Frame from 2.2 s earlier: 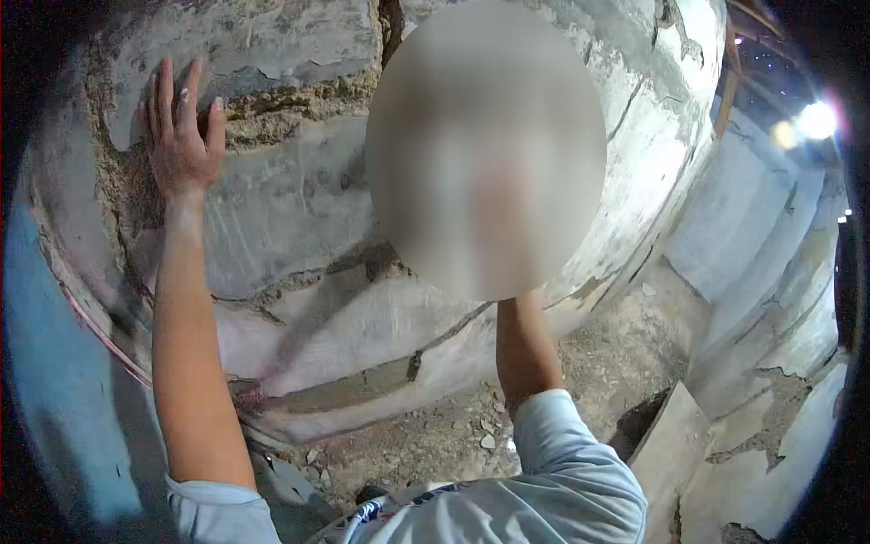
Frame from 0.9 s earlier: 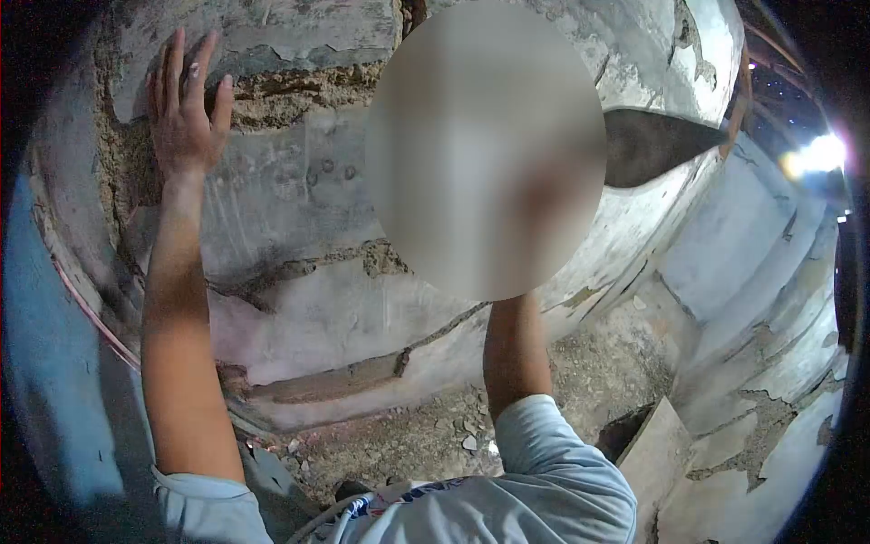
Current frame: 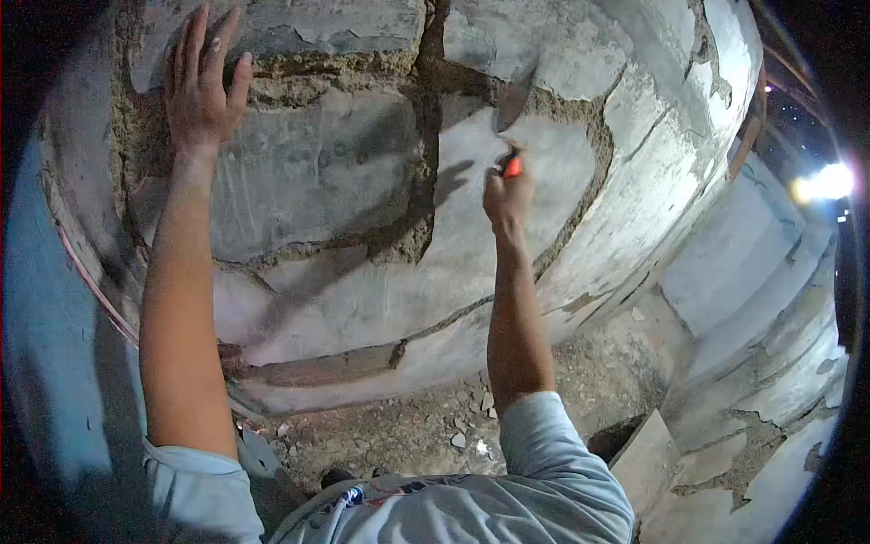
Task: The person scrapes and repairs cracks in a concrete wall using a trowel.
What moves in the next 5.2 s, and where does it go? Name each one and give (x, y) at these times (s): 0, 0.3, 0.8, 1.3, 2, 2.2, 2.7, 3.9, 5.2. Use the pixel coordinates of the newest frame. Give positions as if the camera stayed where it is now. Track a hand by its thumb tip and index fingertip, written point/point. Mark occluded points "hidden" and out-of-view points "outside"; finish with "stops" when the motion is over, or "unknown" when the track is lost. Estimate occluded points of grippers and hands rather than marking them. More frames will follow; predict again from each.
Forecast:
pointed trowel with orange and black handle: (511, 114) (556, 142) (535, 109) (593, 135) (573, 128) (497, 118) (592, 125) (611, 131) (476, 116)
right hand: (507, 171)/(516, 156) (506, 162)/(513, 162) (504, 164)/(516, 147) (518, 160)/(523, 159) (511, 178)/(519, 170) (496, 177)/(500, 164) (525, 174)/(537, 168) (527, 167)/(535, 166) (485, 165)/(494, 147)

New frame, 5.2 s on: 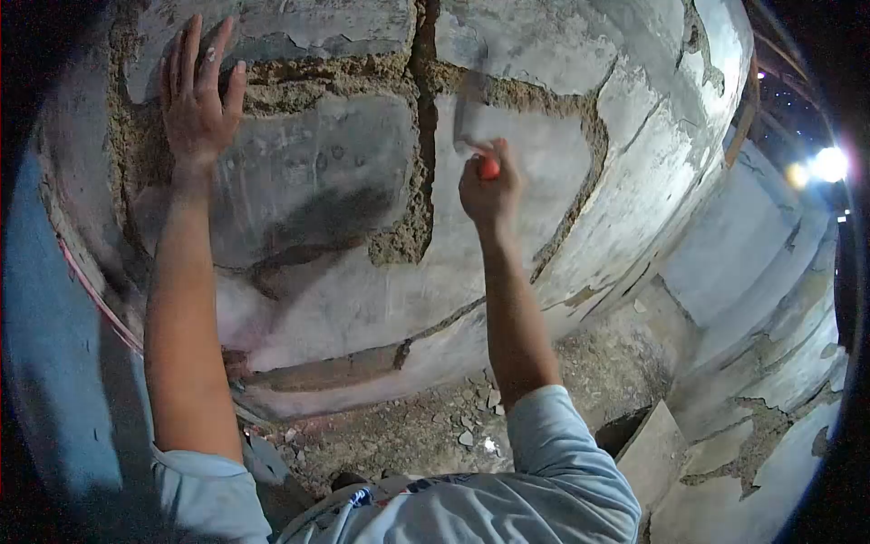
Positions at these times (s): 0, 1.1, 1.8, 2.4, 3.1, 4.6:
pointed trowel with orange and black handle: (470, 114) (477, 110) (532, 136) (566, 112) (550, 104) (502, 422)
right hand: (481, 163)/(489, 145) (494, 168)/(499, 151) (496, 156)/(501, 145) (523, 162)/(531, 152) (526, 166)/(534, 148) (491, 442)/(495, 443)

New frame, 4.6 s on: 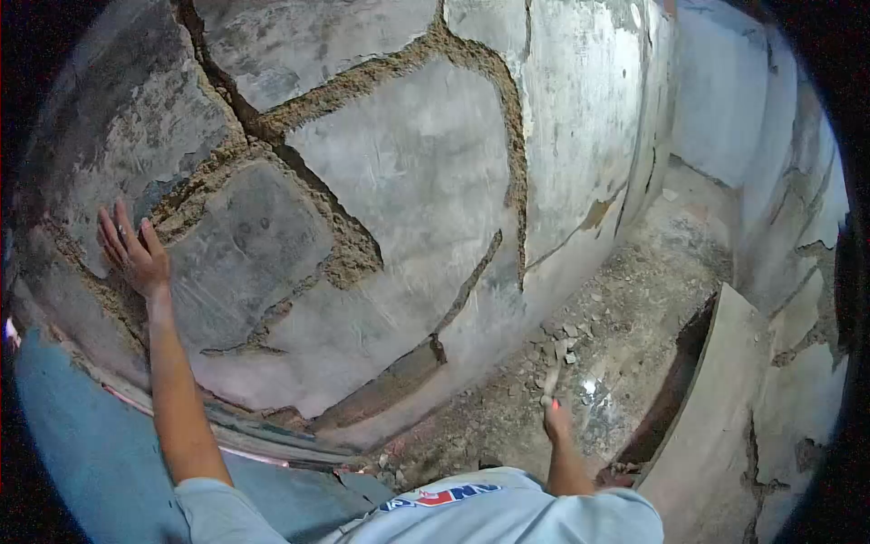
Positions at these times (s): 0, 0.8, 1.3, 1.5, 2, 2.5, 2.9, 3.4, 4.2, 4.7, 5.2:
pointed trowel with orange and black handle: (552, 378) (570, 473) (571, 475) (571, 471) (569, 462) (570, 473) (569, 475) (546, 424) (446, 340) (461, 381) (337, 101)
left hand: (143, 218)/(119, 197) (406, 129)/(421, 89) (398, 127)/(412, 92) (376, 136)/(389, 99) (363, 131)/(376, 91) (371, 147)/(385, 114) (379, 261)/(387, 234) (286, 221)/(276, 185) (210, 245)/(190, 216) (206, 250)/(193, 223) (206, 244)/(190, 224)
right hand: (546, 403)/(553, 401) (565, 479)/(575, 477) (591, 473)/(607, 469) (594, 472)/(609, 469) (573, 476)/(583, 472) (571, 480)/(579, 477) (567, 482)/(572, 482) (543, 438)/(547, 442) (455, 380)/(462, 373) (467, 412)/(468, 400) (330, 181)/(335, 176)

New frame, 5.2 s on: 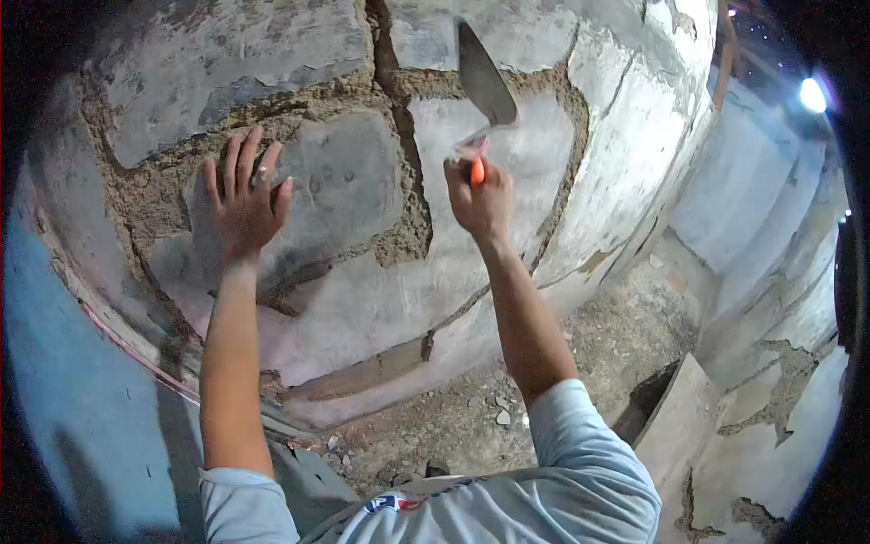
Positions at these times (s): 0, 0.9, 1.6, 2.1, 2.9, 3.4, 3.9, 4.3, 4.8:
pointed trowel with orange and black handle: (491, 98) (481, 95) (438, 71) (549, 80) (458, 77) (564, 113) (474, 80) (517, 103) (467, 87)
right hand: (453, 165)/(456, 163) (447, 126)/(452, 121) (453, 118)/(454, 112) (472, 109)/(473, 114) (461, 135)/(462, 130) (479, 121)/(481, 118) (471, 130)/(481, 138) stops

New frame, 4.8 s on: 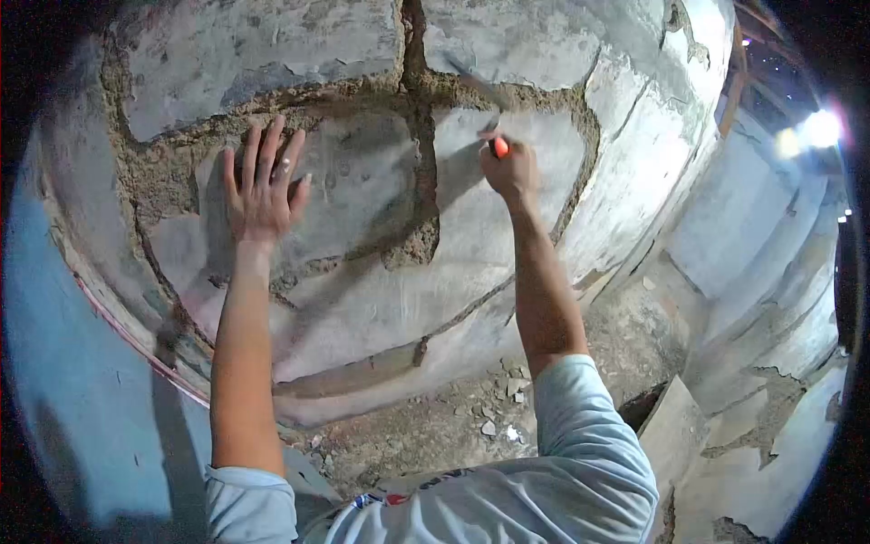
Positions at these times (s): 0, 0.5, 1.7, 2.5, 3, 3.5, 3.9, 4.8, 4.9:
pointed trowel with orange and black handle: (489, 99) (584, 128) (525, 95) (600, 161) (522, 93) (556, 117) (534, 96) (560, 114) (538, 100)
right hand: (495, 140)/(502, 148) (513, 145)/(515, 142) (510, 146)/(514, 148) (524, 139)/(525, 134) (515, 145)/(518, 142) (526, 142)/(526, 142) (518, 150)/(524, 150) (531, 142)/(532, 145) (528, 150)/(530, 148)

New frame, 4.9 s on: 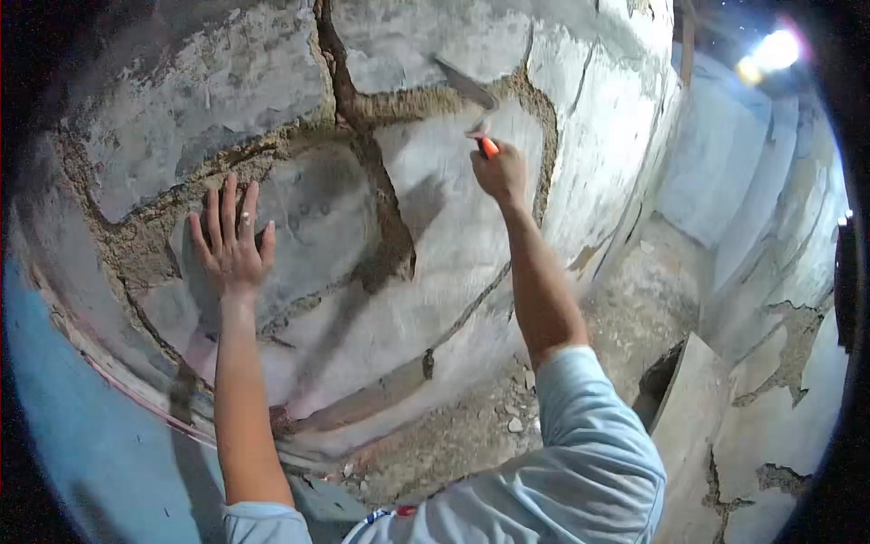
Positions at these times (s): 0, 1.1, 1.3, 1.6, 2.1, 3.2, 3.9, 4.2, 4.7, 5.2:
pointed trowel with orange and black handle: (477, 94) (576, 137) (530, 101) (526, 98) (493, 90) (508, 100) (544, 101) (559, 102) (510, 79) (544, 103)
right hand: (480, 146)/(481, 144) (498, 135)/(502, 141) (500, 139)/(505, 143) (506, 139)/(509, 144) (501, 137)/(506, 138) (527, 121)/(530, 114) (526, 116)/(528, 108) (530, 107)/(531, 111) (525, 110)/(531, 108) (530, 115)/(534, 111)

